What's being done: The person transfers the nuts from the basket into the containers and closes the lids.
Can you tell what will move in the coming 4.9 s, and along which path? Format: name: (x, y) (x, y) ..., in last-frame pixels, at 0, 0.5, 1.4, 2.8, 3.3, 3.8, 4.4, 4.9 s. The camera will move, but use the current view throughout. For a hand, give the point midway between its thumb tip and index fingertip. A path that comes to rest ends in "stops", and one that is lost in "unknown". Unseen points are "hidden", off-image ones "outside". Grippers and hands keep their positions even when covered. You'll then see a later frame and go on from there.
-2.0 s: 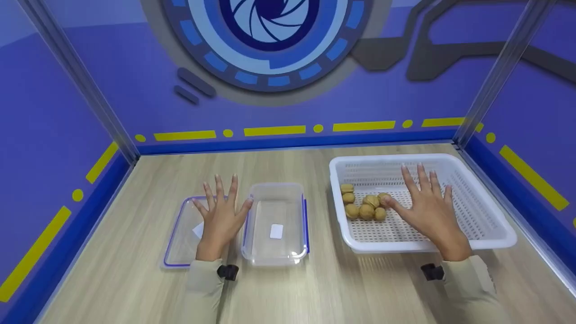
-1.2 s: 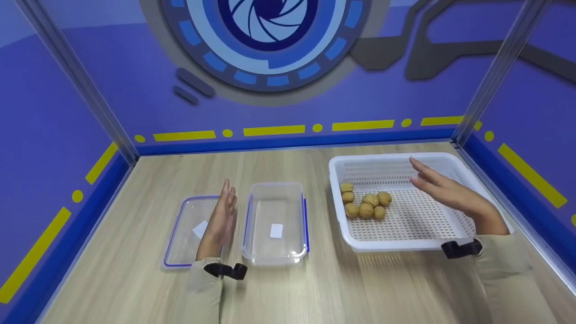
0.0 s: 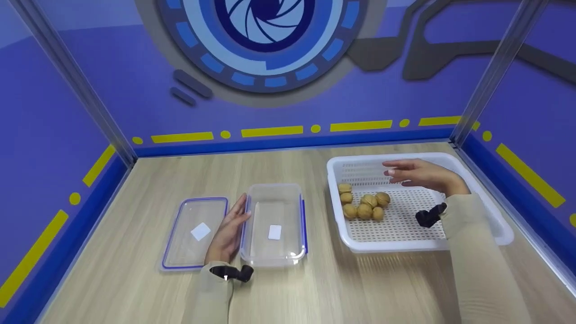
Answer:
walnut: (383, 199) (383, 199) (383, 199) (382, 198) (382, 199) (382, 198) (380, 193) (380, 184)
right hand: (389, 175) (385, 183) (382, 194) (382, 204) (382, 205) (383, 204) (381, 197) (381, 190)

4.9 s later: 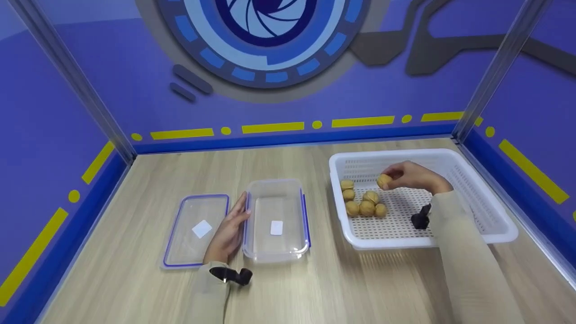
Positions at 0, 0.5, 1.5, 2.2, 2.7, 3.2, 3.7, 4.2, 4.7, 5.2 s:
walnut: (383, 181) (376, 173) (345, 163) (312, 163) (296, 166) (282, 174) (266, 181) (261, 185) (263, 195) (263, 199)
right hand: (384, 186) (376, 178) (347, 168) (314, 169) (298, 172) (285, 179) (270, 185) (264, 189) (267, 199) (266, 202)

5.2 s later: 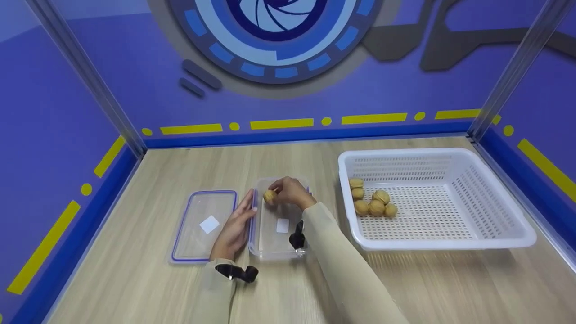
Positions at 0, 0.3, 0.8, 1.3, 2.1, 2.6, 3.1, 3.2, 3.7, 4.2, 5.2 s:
right hand: (273, 200) (273, 201) (273, 201) (273, 198) (267, 183) (273, 172) (290, 165) (293, 165) (321, 161) (350, 166) (378, 187)

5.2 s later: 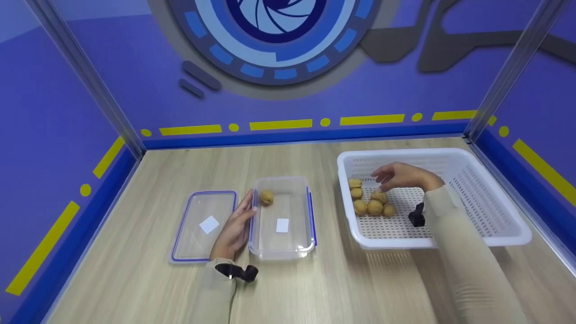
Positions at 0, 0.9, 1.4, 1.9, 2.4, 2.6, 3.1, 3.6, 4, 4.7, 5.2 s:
walnut: (379, 196) (378, 196) (379, 197) (379, 197) (379, 194) (379, 193) (381, 188) (378, 181) (371, 176) (350, 167) (328, 165)
right hand: (377, 187) (380, 199) (380, 201) (381, 202) (381, 199) (382, 198) (383, 193) (381, 186) (371, 180) (353, 172) (329, 170)

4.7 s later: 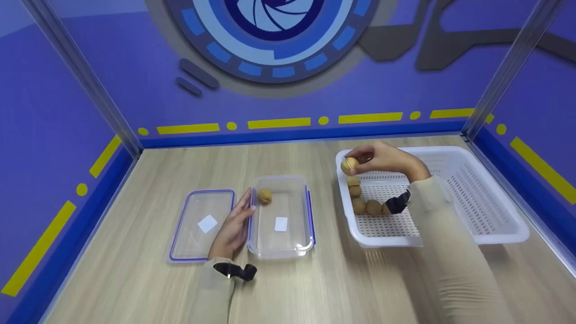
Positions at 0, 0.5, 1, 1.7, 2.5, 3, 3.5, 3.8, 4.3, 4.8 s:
walnut: (349, 166) (327, 163) (310, 165) (293, 170) (279, 178) (274, 183) (274, 189) (275, 191) (277, 194) (278, 196)
right hand: (352, 170) (328, 168) (312, 170) (296, 176) (283, 183) (279, 187) (279, 192) (281, 194) (283, 196) (283, 198)

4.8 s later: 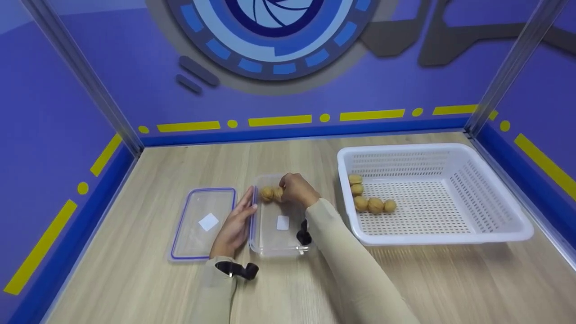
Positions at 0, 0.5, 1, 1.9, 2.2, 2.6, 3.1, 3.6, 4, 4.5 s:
right hand: (284, 196) (285, 195) (287, 190) (293, 173) (306, 167) (324, 164) (339, 165) (357, 173) (367, 183) (376, 196)

